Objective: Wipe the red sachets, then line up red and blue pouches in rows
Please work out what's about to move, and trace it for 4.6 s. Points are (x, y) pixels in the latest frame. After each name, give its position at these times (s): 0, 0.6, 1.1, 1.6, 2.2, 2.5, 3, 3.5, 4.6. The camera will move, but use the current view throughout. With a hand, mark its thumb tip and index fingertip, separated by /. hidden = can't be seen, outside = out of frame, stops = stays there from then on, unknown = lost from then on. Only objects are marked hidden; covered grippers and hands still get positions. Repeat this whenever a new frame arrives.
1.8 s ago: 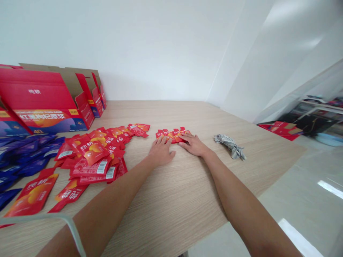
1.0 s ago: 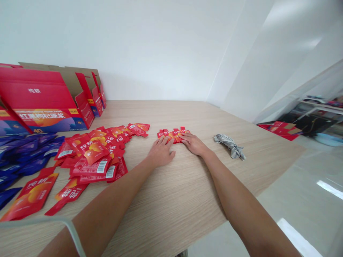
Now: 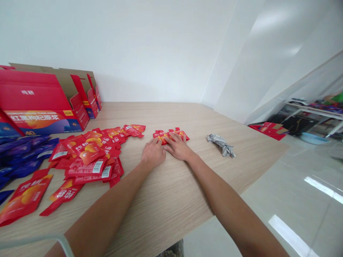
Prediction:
left hand: (163, 149)/(163, 144) (163, 149)/(162, 143) (163, 149)/(162, 144) (163, 149)/(163, 144) (161, 157)/(163, 148) (148, 183)/(153, 170) (149, 185)/(153, 174) stops

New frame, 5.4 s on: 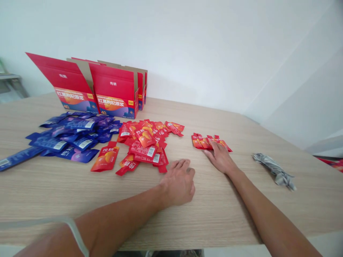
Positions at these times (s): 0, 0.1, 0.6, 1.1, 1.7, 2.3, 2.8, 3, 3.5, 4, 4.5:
left hand: (193, 183)/(192, 174) (193, 183)/(192, 174) (193, 184)/(191, 174) (193, 184)/(191, 174) (192, 182)/(192, 174) (194, 173)/(195, 169) (202, 152)/(201, 144) (202, 153)/(200, 145) (202, 152)/(202, 142) (205, 155)/(205, 146) (203, 154)/(203, 146)
right hand: (205, 150)/(207, 140) (205, 150)/(207, 141) (205, 150)/(208, 141) (205, 150)/(208, 141) (205, 150)/(208, 140) (217, 146)/(218, 141) (211, 148)/(211, 142) (210, 148)/(210, 142) (203, 149)/(202, 142) (210, 149)/(210, 142) (222, 147)/(217, 143)

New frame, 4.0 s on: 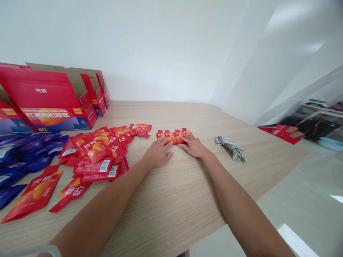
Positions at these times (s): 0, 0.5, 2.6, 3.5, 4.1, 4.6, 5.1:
red sachet: (140, 131) (140, 131) hidden (166, 135) stops
left hand: (172, 152)/(172, 143) (170, 152)/(170, 144) (168, 210)/(169, 214) (172, 217)/(169, 220) (173, 219)/(170, 219) (173, 218)/(171, 218) (165, 170)/(170, 163)
right hand: (177, 145)/(178, 137) (188, 140)/(184, 136) unknown

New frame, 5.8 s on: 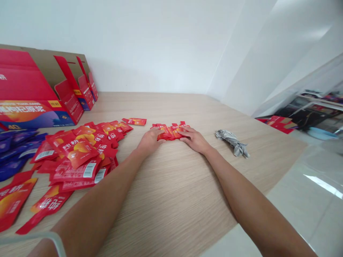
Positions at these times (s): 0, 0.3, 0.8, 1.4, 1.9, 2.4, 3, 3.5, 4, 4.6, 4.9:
red sachet: (136, 121) (136, 121) (133, 122) (161, 110) (174, 128) (173, 130) (174, 129) hidden hidden hidden hidden
red sachet: (80, 151) (80, 151) (80, 151) (80, 151) (80, 151) (80, 151) (80, 151) (80, 151) (69, 151) (39, 147) (20, 154)
right hand: (179, 139)/(176, 133) (179, 134)/(177, 128) (137, 128)/(139, 120) (160, 115)/(165, 115) (172, 131)/(177, 131) (178, 137)/(175, 133) (178, 133)/(177, 128) (148, 134)/(146, 129) (78, 160)/(72, 149) (32, 158)/(43, 141) (69, 195)/(63, 168)

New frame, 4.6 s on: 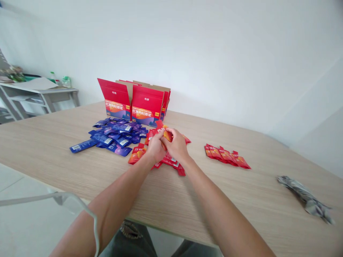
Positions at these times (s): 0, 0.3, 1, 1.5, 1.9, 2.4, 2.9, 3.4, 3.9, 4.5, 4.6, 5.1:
red sachet: (165, 133) (155, 133) (163, 134) (185, 154) (198, 165) (200, 165) (202, 164) (200, 165) (198, 163) (260, 156) (257, 157) (253, 161)
red sachet: hidden (167, 149) (195, 151) (191, 158) (204, 165) (239, 154) (235, 155) (228, 152) (239, 157) stops
left hand: (165, 128)/(168, 131) (154, 127)/(158, 126) (172, 134)/(170, 134) (201, 156)/(192, 155) (205, 162)/(199, 165) (207, 163)/(202, 168) (208, 162)/(204, 169) (202, 157)/(202, 165) (197, 153)/(201, 160) (217, 186)/(214, 173) stops
right hand: (162, 136)/(165, 130) (162, 162)/(163, 147) (196, 146)/(199, 148) (189, 168)/(196, 161) (210, 171)/(212, 166) (235, 153)/(241, 154) (232, 155)/(238, 154) (224, 150)/(228, 150) (190, 174)/(195, 165) (254, 160)/(261, 161) (253, 161)/(259, 162) (255, 163)/(256, 163)

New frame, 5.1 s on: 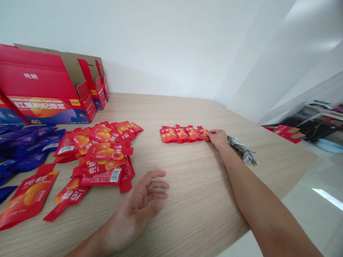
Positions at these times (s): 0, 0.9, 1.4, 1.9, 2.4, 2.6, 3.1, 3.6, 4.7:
red sachet: (104, 152) (104, 152) (107, 152) (124, 161) (111, 165) (118, 168) (187, 133) (202, 130) (201, 132)
left hand: (165, 199)/(165, 175) (166, 201)/(166, 179) (167, 218)/(173, 210) (113, 155)/(112, 142) (117, 152)/(117, 161) (118, 154)/(121, 166) (159, 205)/(160, 173) (158, 206)/(165, 179) (158, 206)/(166, 180)
right hand: (206, 133)/(207, 133) (214, 126)/(214, 128) (115, 160)/(115, 144) (125, 159)/(133, 151) (116, 166)/(130, 157) (120, 173)/(133, 164) (186, 140)/(191, 135) (200, 132)/(205, 132) (201, 133)/(205, 131)

